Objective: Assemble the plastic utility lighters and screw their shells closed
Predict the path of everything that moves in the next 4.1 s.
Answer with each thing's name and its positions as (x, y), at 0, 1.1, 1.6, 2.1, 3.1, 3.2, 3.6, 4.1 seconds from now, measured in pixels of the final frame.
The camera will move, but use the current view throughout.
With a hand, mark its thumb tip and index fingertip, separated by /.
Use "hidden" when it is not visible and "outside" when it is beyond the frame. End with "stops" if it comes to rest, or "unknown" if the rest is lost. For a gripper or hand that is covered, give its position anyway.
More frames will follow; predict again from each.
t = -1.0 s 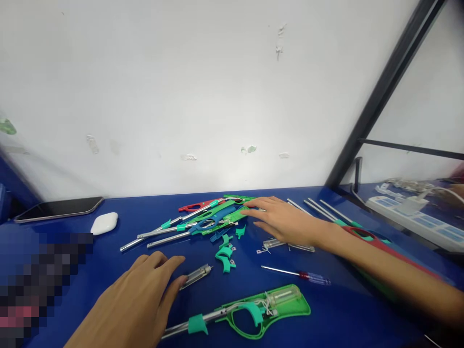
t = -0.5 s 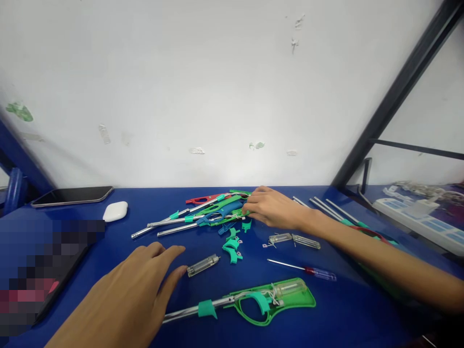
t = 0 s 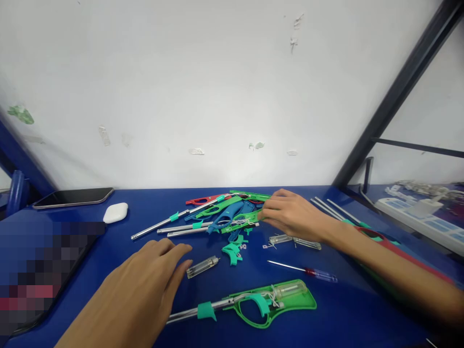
green plastic lighter shell half: (244, 220) (247, 231) (252, 234) (255, 237) (256, 236) (255, 237) (255, 239) (259, 234)
metal nozzle tube with teal collar and wires: (191, 231) (191, 231) (191, 231) (191, 231) (194, 237) (194, 238) (192, 240) (189, 240)
left hand: (180, 263)/(195, 256) (206, 256)/(218, 239) (219, 256)/(233, 258) (219, 258)/(231, 268) (213, 256)/(217, 268) (211, 260)/(214, 272) (208, 268)/(213, 283) (216, 265)/(227, 243)
right hand: (264, 217)/(259, 222) (271, 217)/(262, 222) (277, 217)/(264, 228) (286, 221)/(269, 233) (282, 224)/(268, 234) (282, 223)/(268, 235) (276, 227)/(268, 235) (277, 228)/(262, 226)

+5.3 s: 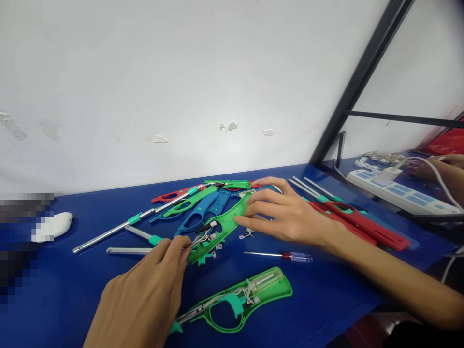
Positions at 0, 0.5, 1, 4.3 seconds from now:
green plastic lighter shell half: (224, 224) (224, 223) (224, 227) (244, 303)
metal nozzle tube with teal collar and wires: (147, 236) (146, 236) (146, 236) (106, 252)
metal nozzle tube with teal collar and wires: (136, 251) (135, 250) (135, 251) (103, 264)
green lighter body with fuel tank and nozzle: (239, 301) (239, 301) (239, 301) (236, 315)
left hand: (178, 253)/(186, 245) (176, 252)/(185, 242) (187, 242)/(187, 230) (199, 333)/(208, 299)
right hand: (245, 216)/(238, 221) (244, 217)/(236, 222) (241, 222)/(234, 228) (277, 309)/(251, 271)

